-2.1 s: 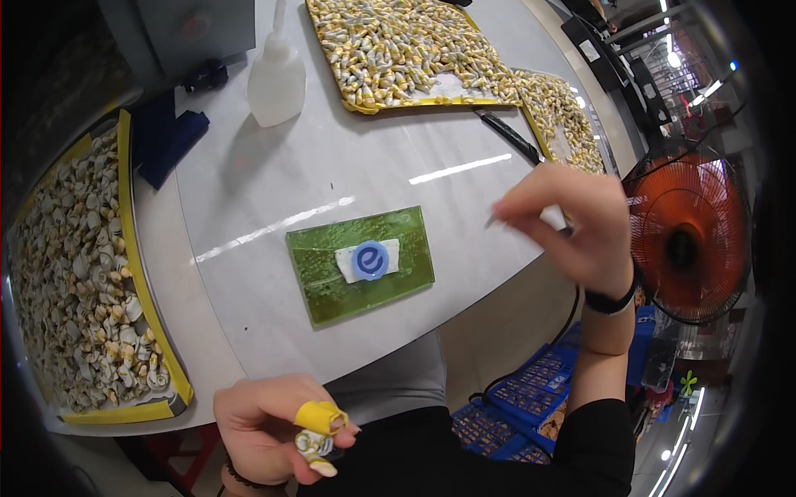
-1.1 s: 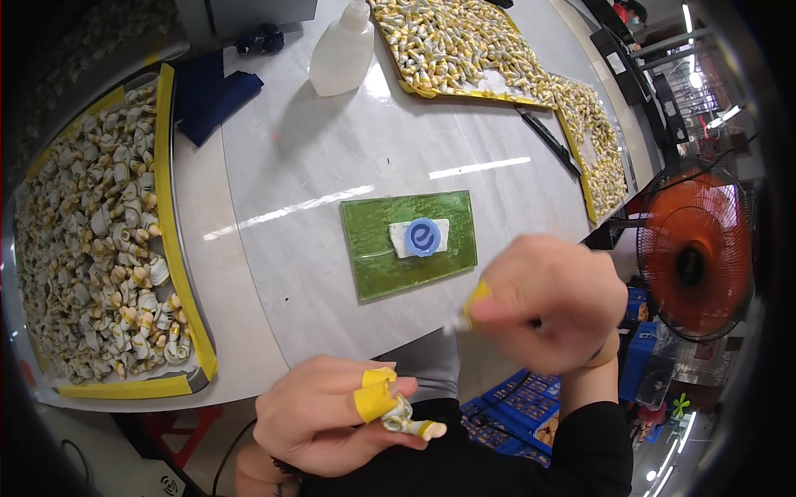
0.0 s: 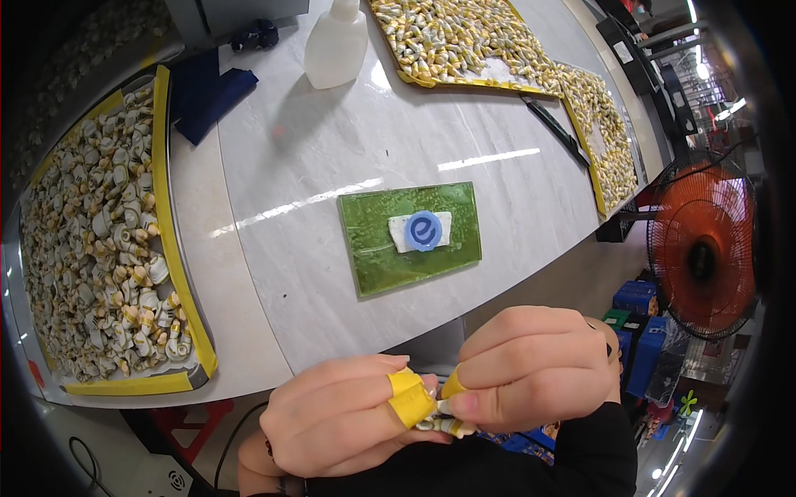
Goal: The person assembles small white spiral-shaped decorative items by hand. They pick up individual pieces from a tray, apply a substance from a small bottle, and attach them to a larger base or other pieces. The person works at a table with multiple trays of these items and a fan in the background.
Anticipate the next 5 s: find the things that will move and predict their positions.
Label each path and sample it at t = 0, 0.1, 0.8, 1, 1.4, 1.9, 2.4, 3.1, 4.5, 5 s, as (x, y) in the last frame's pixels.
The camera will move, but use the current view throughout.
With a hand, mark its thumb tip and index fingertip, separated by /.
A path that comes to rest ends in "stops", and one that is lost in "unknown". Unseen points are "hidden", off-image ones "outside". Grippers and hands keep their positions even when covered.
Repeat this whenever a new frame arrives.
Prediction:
white and gold figurine body: (427, 421) (421, 414) (424, 406) (427, 405) (428, 403) (439, 403) hidden hidden hidden hidden
white and gold figurine body: hidden hidden hidden hidden hidden hidden hidden hidden (311, 415) (347, 444)
small white and yellow figurine limb: hidden hidden hidden hidden hidden hidden hidden hidden (478, 193) (430, 226)
left hand: (443, 422)/(418, 394) (442, 408)/(412, 381) (432, 422)/(428, 400) (436, 420)/(431, 400) (437, 426)/(441, 388) (442, 421)/(440, 398) (62, 232)/(55, 179) (88, 70)/(87, 72) (296, 438)/(347, 393) (315, 469)/(385, 419)
right hand: (465, 402)/(463, 391) (456, 399)/(457, 390) (447, 431)/(449, 408) (447, 429)/(450, 407) (451, 431)/(458, 400) (455, 419)/(450, 400) (503, 379)/(508, 327) (618, 187)/(628, 176) (505, 194)/(492, 186) (464, 230)/(453, 215)

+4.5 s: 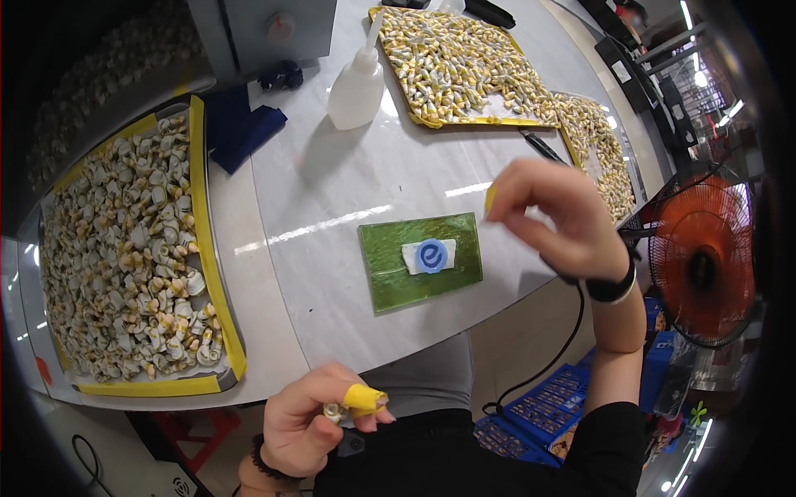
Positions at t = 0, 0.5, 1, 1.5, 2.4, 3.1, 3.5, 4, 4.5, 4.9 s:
white and gold figurine body: (336, 413) (368, 438) (368, 448) (392, 423) (420, 417) (402, 418) (366, 389) (367, 390) (375, 396) (372, 402)
small white and yellow figurine limb: (485, 221) (443, 250) (444, 294) (443, 356) hidden (430, 426) (385, 396) (387, 398) (401, 408) (399, 414)
left hand: (323, 432)/(368, 394) (339, 459)/(401, 419) (351, 477)/(376, 430) (355, 428)/(405, 405) (398, 405)/(421, 402) (426, 439)/(404, 396) (387, 417)/(364, 366) (385, 415)/(365, 371) (397, 420)/(375, 375) (399, 441)/(361, 377)
right hand: (508, 222)/(497, 216) (472, 254)/(463, 241) (476, 271)/(468, 257) (466, 333)/(462, 338) (448, 401)/(432, 390) (616, 249)/(631, 234) (607, 166)/(605, 157) (601, 162)/(603, 156) (593, 167)/(589, 156) (494, 274)/(483, 265)

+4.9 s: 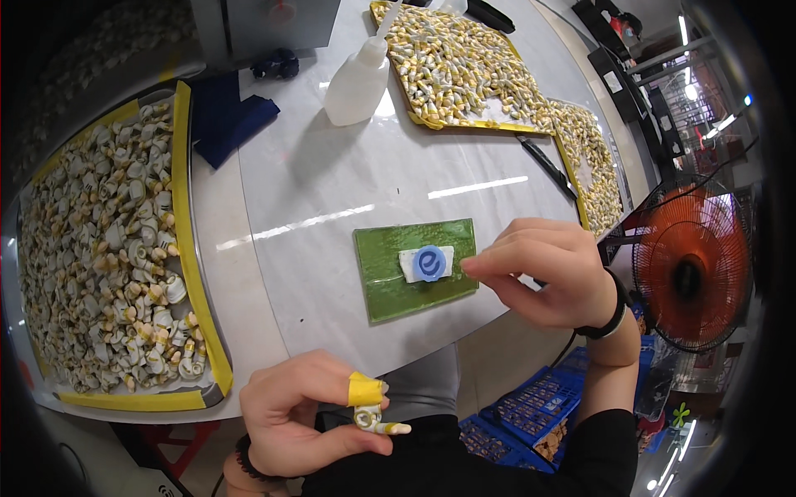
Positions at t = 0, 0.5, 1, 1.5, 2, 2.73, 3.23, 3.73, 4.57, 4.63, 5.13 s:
white and gold figurine body: (367, 417) (355, 420) (362, 428) (400, 439) (414, 439) (418, 414) (424, 426) hidden hidden hidden hidden
small white and yellow figurine limb: (396, 429) (381, 433) (391, 445) (429, 448) (442, 442) (424, 438) (442, 442) hidden hidden hidden hidden
small white and yellow figurine limb: (461, 263) (452, 281) (440, 300) (424, 423) (432, 421) (404, 430) (434, 431) hidden hidden hidden hidden
left hand: (397, 456)/(353, 392) (378, 467)/(340, 394) (398, 474)/(344, 402) (426, 451)/(400, 416) (437, 443)/(415, 417) (415, 429)/(407, 387) (418, 439)/(415, 418) (65, 192)/(66, 145) (80, 81)/(77, 66) (77, 114)/(71, 90) outside
right hand: (488, 283)/(478, 274) (449, 274)/(443, 269) (469, 303)/(462, 293) (442, 414)/(442, 411) (439, 416)/(454, 414) (451, 425)/(453, 405) (443, 437)/(442, 423) (487, 381)/(494, 357) (555, 280)/(564, 274) (561, 229)/(568, 222) (507, 103)/(502, 97)

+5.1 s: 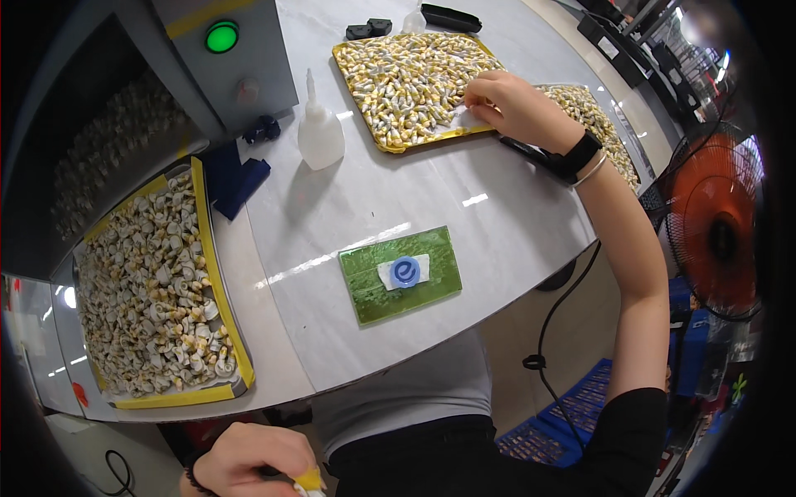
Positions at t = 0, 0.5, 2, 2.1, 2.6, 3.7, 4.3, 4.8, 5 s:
white and gold figurine body: (308, 491) (301, 409) (388, 411) (390, 413) (396, 411) (355, 394) (356, 403) (351, 407) (349, 405)
small white and yellow figurine limb: hidden (419, 267) hidden hidden hidden (372, 403) (375, 416) stops
left hand: outside/(310, 480) (274, 420)/(321, 403) (363, 391)/(398, 408) (366, 393)/(403, 405) (373, 401)/(404, 398) (371, 424)/(359, 374) (370, 423)/(349, 379) (362, 433)/(355, 389) (353, 439)/(345, 385)
right hand: (479, 105)/(474, 100) (448, 268)/(431, 262) (403, 383)/(386, 384) (405, 387)/(385, 385) (413, 396)/(390, 384) (583, 146)/(580, 135) (533, 180)/(526, 167) (442, 270)/(421, 262) (448, 277)/(426, 269)

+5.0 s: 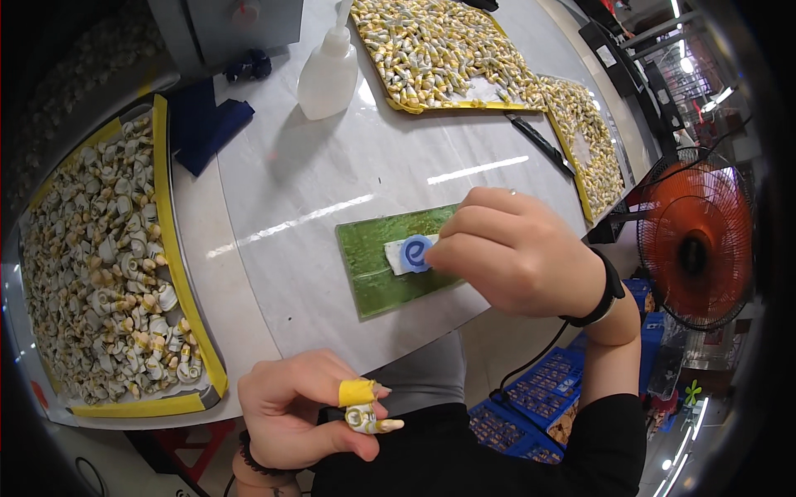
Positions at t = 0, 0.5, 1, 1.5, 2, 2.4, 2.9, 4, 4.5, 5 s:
white and gold figurine body: (361, 419) (377, 423) (396, 424) (402, 426) (400, 406) (408, 415) (411, 405) hidden hidden hidden
small white and yellow figurine limb: (391, 425) (408, 429) (424, 433) (428, 432) (410, 425) (428, 432) (425, 425) hidden hidden hidden
small white and yellow figurine limb: hidden hidden (414, 411) (420, 409) (387, 415) (415, 420) (415, 411) hidden hidden hidden
left hand: (375, 462)/(349, 392) (407, 461)/(365, 398) (424, 436)/(400, 402) (431, 431)/(405, 401) (402, 421)/(391, 380) (415, 428)/(406, 404) (411, 422)/(408, 387) (89, 86)/(87, 66) (57, 117)/(56, 97) (366, 493)/(380, 470)
right hand: (461, 261)/(442, 252) (458, 312)/(451, 302) (445, 399)/(440, 393) (436, 404)/(441, 396) (440, 411)/(435, 394) (429, 426)/(433, 411) (442, 420)/(444, 401) (493, 384)/(504, 361) (559, 266)/(570, 247) (505, 92)/(508, 87)

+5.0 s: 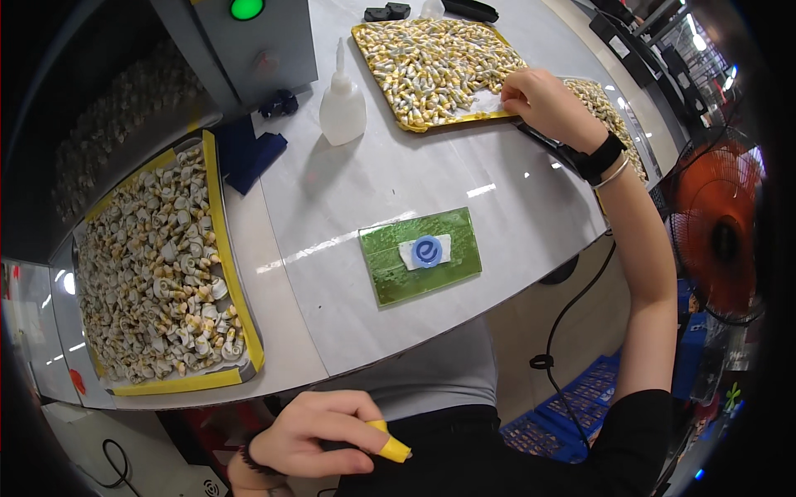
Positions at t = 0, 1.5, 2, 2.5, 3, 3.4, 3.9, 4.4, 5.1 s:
white and gold figurine body: hidden (400, 398) (418, 405) (416, 397) (373, 376) (372, 375) (372, 376) (371, 373) (420, 387)
small white and yellow figurine limb: hidden (432, 356) (433, 382) (433, 407) (390, 389) (389, 388) (390, 390) (391, 386) (446, 392)
small white and yellow figurine limb: hidden hidden hidden hidden hidden hidden (466, 263) (455, 302) (431, 370)
left hand: (373, 468)/(388, 447) (370, 389)/(414, 386) (394, 385)/(436, 393) (431, 417)/(417, 366) (388, 396)/(375, 354) (389, 392)/(377, 354) (388, 396)/(378, 353) (385, 397)/(378, 350) (454, 406)/(414, 367)
right hand: (512, 101)/(514, 95) (444, 327)/(443, 326) (432, 372)/(422, 371) (459, 387)/(442, 398) (628, 136)/(627, 122) (608, 152)/(609, 147) (495, 259)/(482, 250) (463, 258)/(444, 250) (439, 369)/(450, 362)

